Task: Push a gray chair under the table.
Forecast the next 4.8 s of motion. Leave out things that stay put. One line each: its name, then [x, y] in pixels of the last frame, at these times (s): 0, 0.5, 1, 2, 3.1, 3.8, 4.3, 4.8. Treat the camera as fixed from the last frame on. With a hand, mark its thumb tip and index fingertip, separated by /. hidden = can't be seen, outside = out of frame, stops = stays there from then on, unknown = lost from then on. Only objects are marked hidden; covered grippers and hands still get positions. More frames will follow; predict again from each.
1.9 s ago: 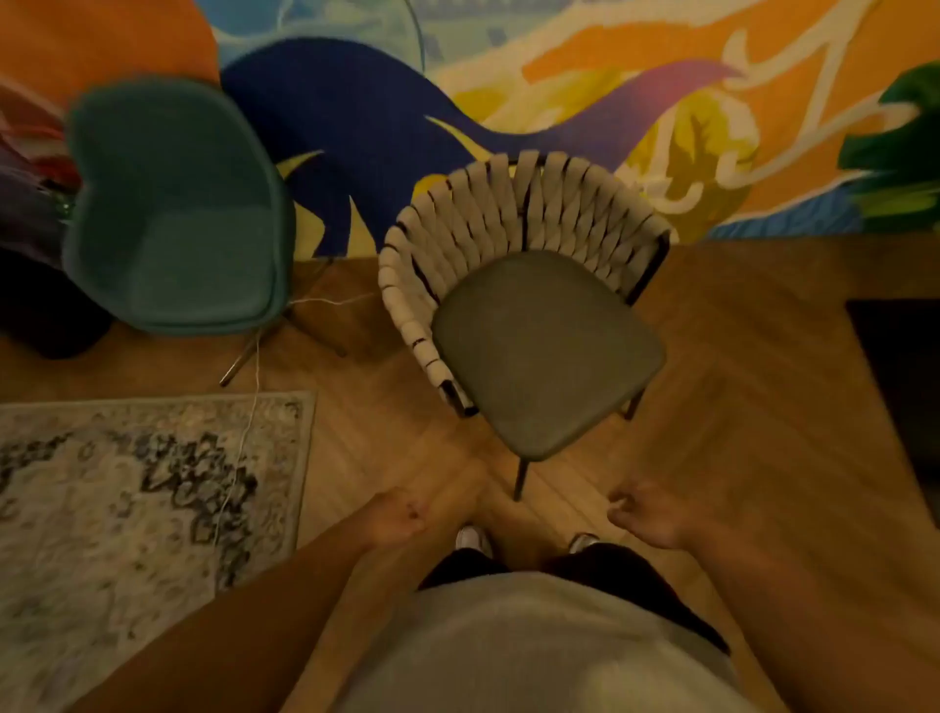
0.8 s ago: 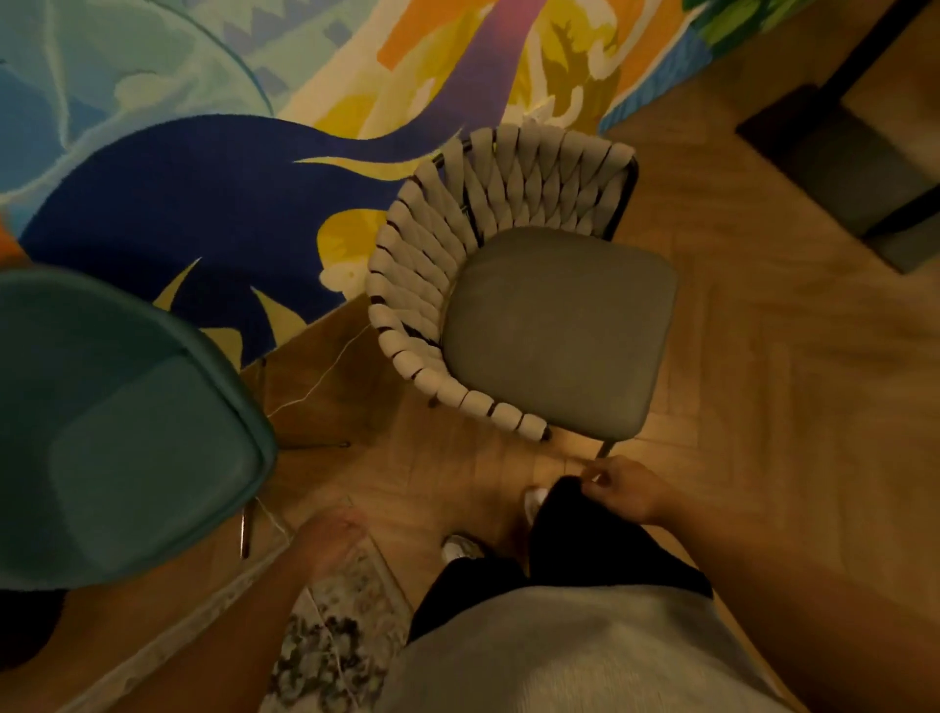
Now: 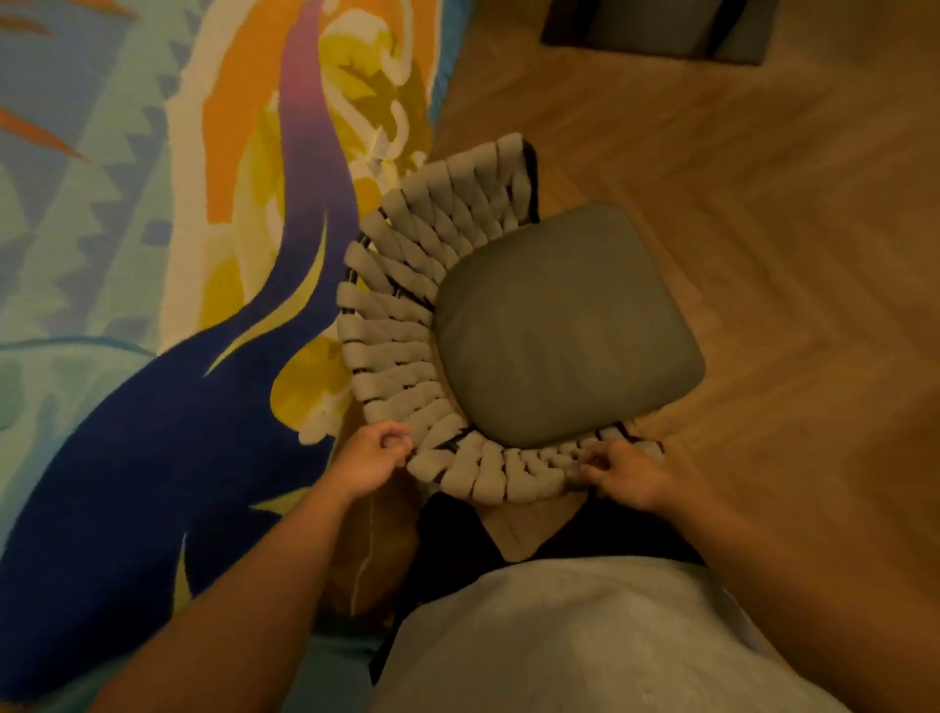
gray woven-back chair: [521, 326] [521, 326] [521, 326] [526, 331] [522, 297] [519, 274] [520, 252] [514, 200]
left hand: [407, 442]/[413, 437] [318, 403]/[326, 398] [351, 266]/[345, 260] [388, 242]/[384, 230] [373, 302]/[353, 292] [373, 289]/[361, 292] [351, 251]/[356, 291] [350, 199]/[362, 238]
right hand: [581, 469]/[579, 476] [488, 512]/[484, 513] [446, 470]/[441, 475] [465, 439]/[472, 454] [571, 404]/[586, 414] [601, 355]/[603, 364] [596, 333]/[603, 341] [598, 264]/[610, 285]

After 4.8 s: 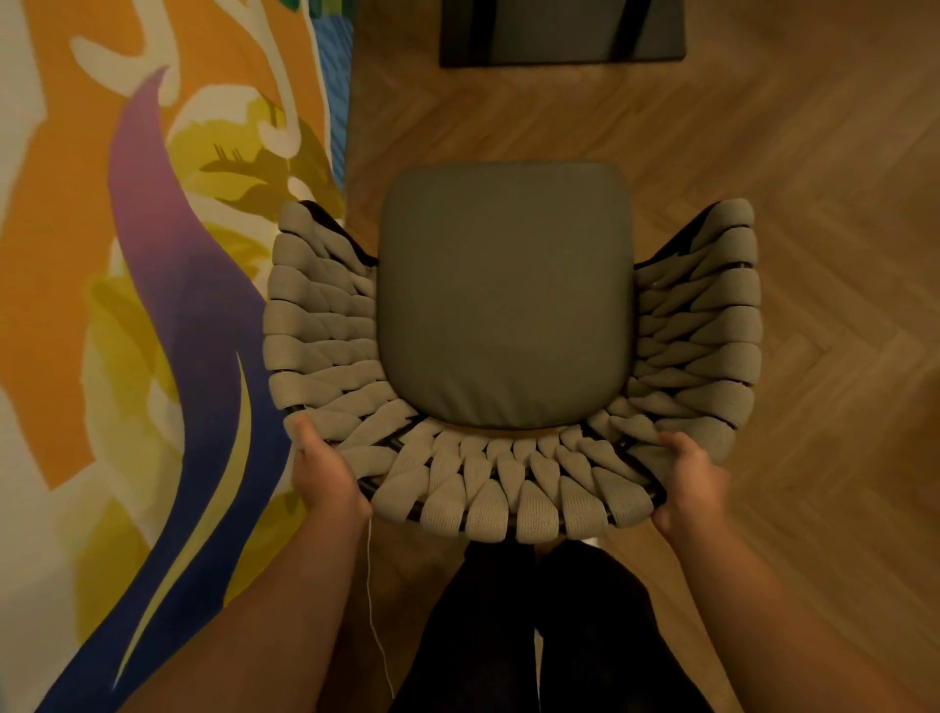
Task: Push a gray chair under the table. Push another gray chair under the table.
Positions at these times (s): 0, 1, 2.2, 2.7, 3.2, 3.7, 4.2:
gray woven-back chair: [508, 331] [471, 168] [454, 62] [444, 49] [450, 32] stops
left hand: [282, 417]/[308, 425] [271, 219]/[301, 255] [247, 48]/[285, 130] [281, 61]/[298, 91] [334, 37]/[343, 47] [486, 115]/[498, 127] [793, 152]/[783, 167]
right hand: [659, 426]/[669, 434] [605, 221]/[611, 224] [576, 93]/[583, 103] [560, 47]/[570, 67] [565, 74]/[568, 89] [679, 277]/[674, 286] [898, 427]/[876, 430]

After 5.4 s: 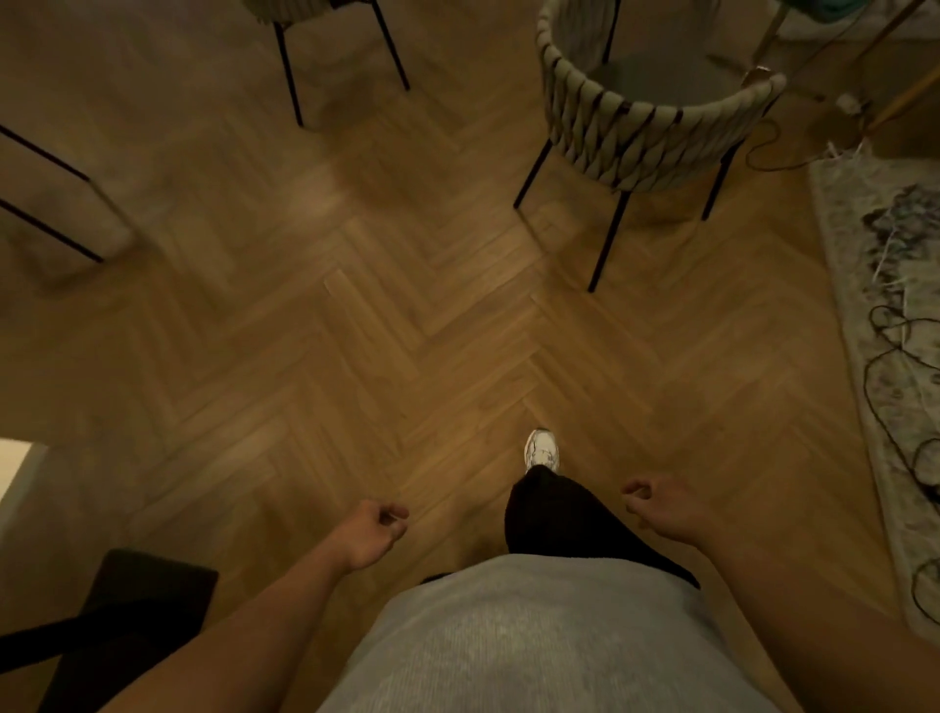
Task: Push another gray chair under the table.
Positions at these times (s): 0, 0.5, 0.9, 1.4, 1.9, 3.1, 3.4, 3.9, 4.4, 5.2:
gray woven-back chair: [654, 103] [654, 103] [654, 103] [654, 103] [654, 103] [607, 126] [584, 130] [558, 127] [548, 132] [531, 160]
left hand: [399, 524]/[401, 518] [444, 295]/[446, 300] [418, 192]/[418, 201] [483, 75]/[483, 86] [558, 7]/[546, 3] [519, 55]/[510, 50] [499, 79]/[486, 74] [488, 100]/[469, 96] [507, 122]/[480, 130] [547, 168]/[525, 184]
right hand: [627, 496]/[623, 493] [614, 301]/[612, 307] [594, 201]/[594, 213] [612, 132]/[609, 144] [649, 110]/[647, 130] [660, 122]/[669, 142] [659, 115]/[669, 132] [659, 91]/[667, 103] [661, 76]/[666, 86] [639, 59]/[640, 62]

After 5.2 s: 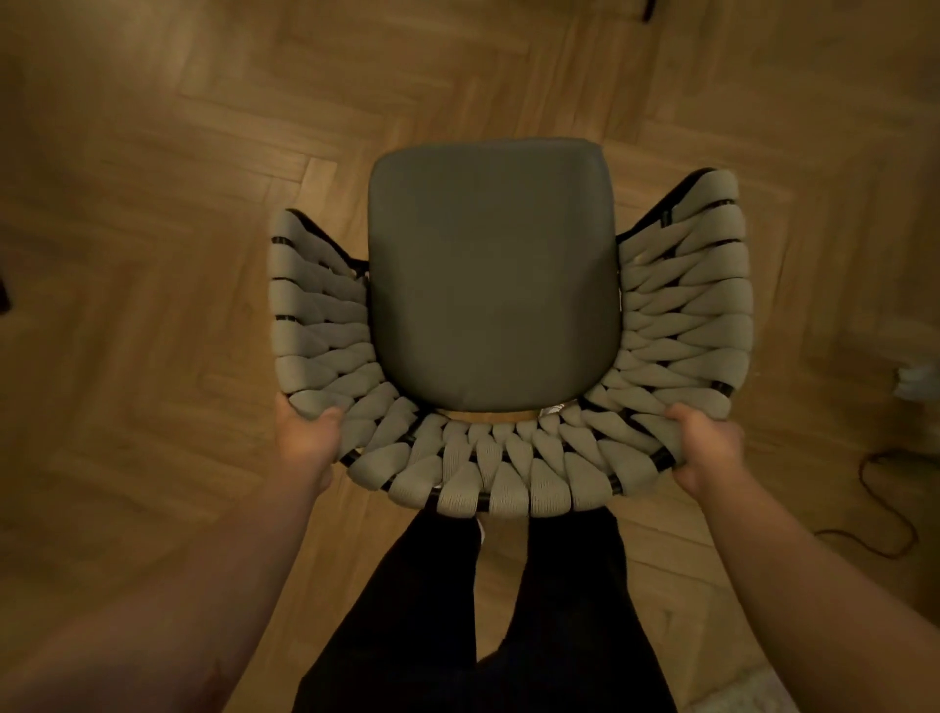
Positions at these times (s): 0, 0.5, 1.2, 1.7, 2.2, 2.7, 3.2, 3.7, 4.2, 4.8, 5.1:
gray woven-back chair: [496, 312] [463, 330] [405, 384] [408, 388] [413, 397] [418, 414] [395, 384] [383, 374] [312, 377] [190, 378] [125, 380]
left hand: [340, 401]/[306, 383] [352, 486]/[320, 479] [373, 575]/[336, 591] [397, 609]/[370, 633] [379, 607]/[362, 631] [428, 634]/[408, 658] [462, 557]/[455, 590] [464, 581]/[461, 570] [360, 574]/[361, 526] [184, 582]/[221, 542] [98, 580]/[145, 537]
right hand: [661, 407]/[676, 404] [647, 358]/[660, 350] [574, 327]/[585, 312] [561, 318]/[562, 308] [556, 308]/[546, 300] [556, 308]/[540, 292] [467, 221]/[450, 209] [441, 210]/[431, 210] [361, 214]/[356, 209] [226, 219]/[226, 217] [148, 222]/[155, 218]

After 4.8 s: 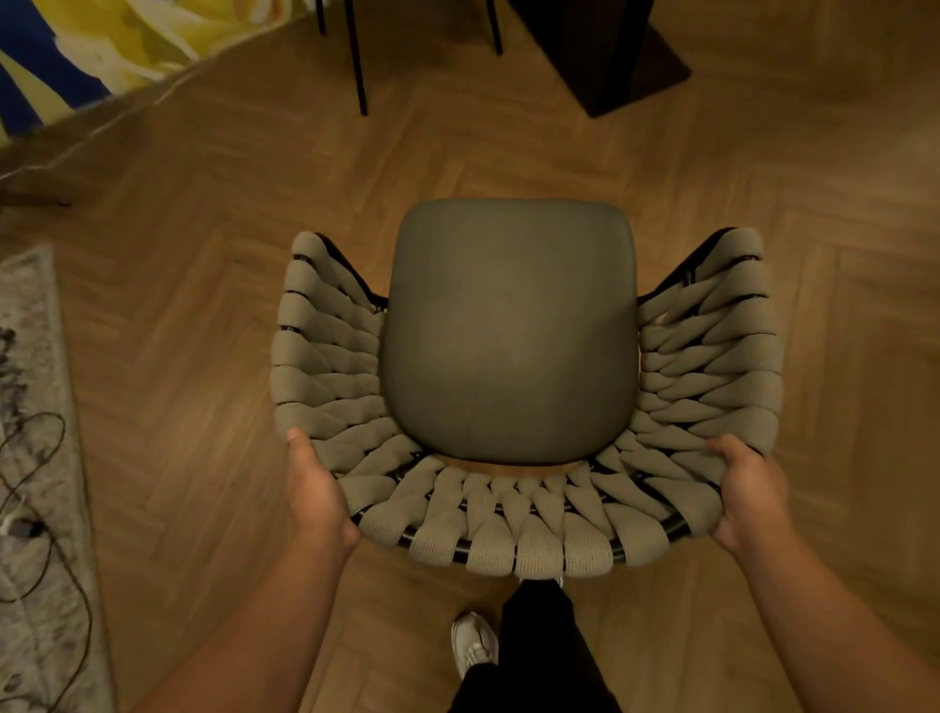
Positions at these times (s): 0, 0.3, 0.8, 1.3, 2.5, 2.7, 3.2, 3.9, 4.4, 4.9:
gray woven-back chair: [511, 368] [515, 272] [494, 157] [481, 55] outside outside outside outside outside outside
left hand: [294, 427]/[337, 425] [310, 342]/[352, 351] [312, 231]/[343, 247] [316, 145]/[344, 160] outside outside outside outside outside outside
right hand: [703, 445]/[704, 427] [691, 348]/[695, 341] [659, 244]/[665, 242] [637, 147]/[640, 154] [546, 46]/[556, 56] [533, 41]/[545, 52] [502, 19]/[518, 24] [443, 9]/[461, 29] [467, 3]/[482, 13] outside/[449, 13]

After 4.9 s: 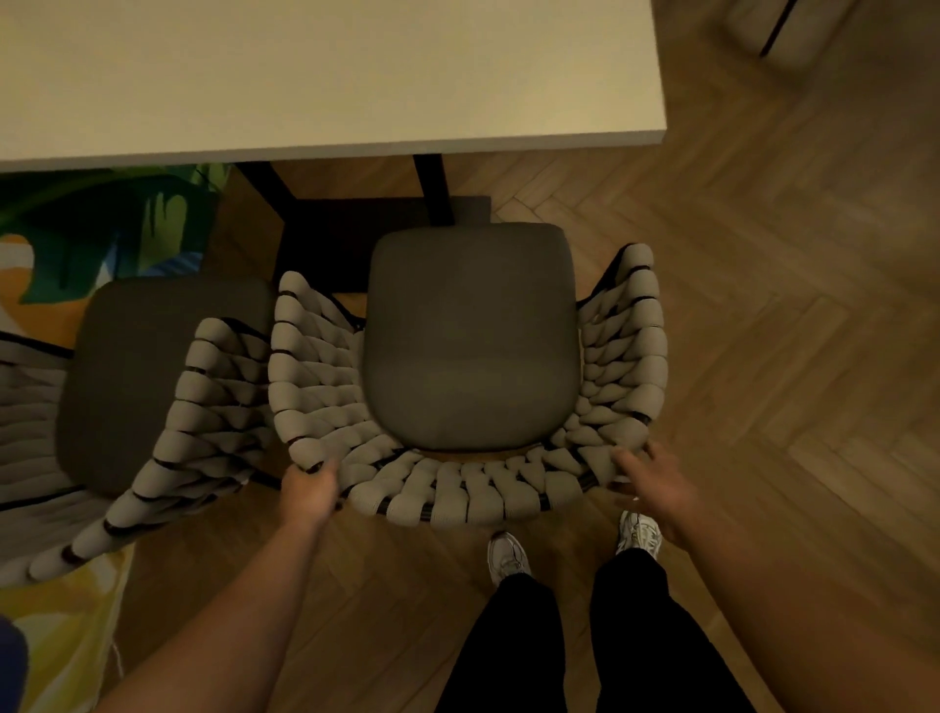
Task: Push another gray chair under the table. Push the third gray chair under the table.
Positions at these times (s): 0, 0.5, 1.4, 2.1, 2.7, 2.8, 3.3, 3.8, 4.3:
gray woven-back chair: [470, 368] [532, 378] [532, 378] hidden hidden hidden hidden hidden hidden
left hand: [337, 453]/[318, 461] [627, 543]/[622, 522] outside outside outside outside outside outside outside
right hand: [612, 450]/[619, 441] [833, 606]/[814, 582] outside outside outside outside outside outside outside

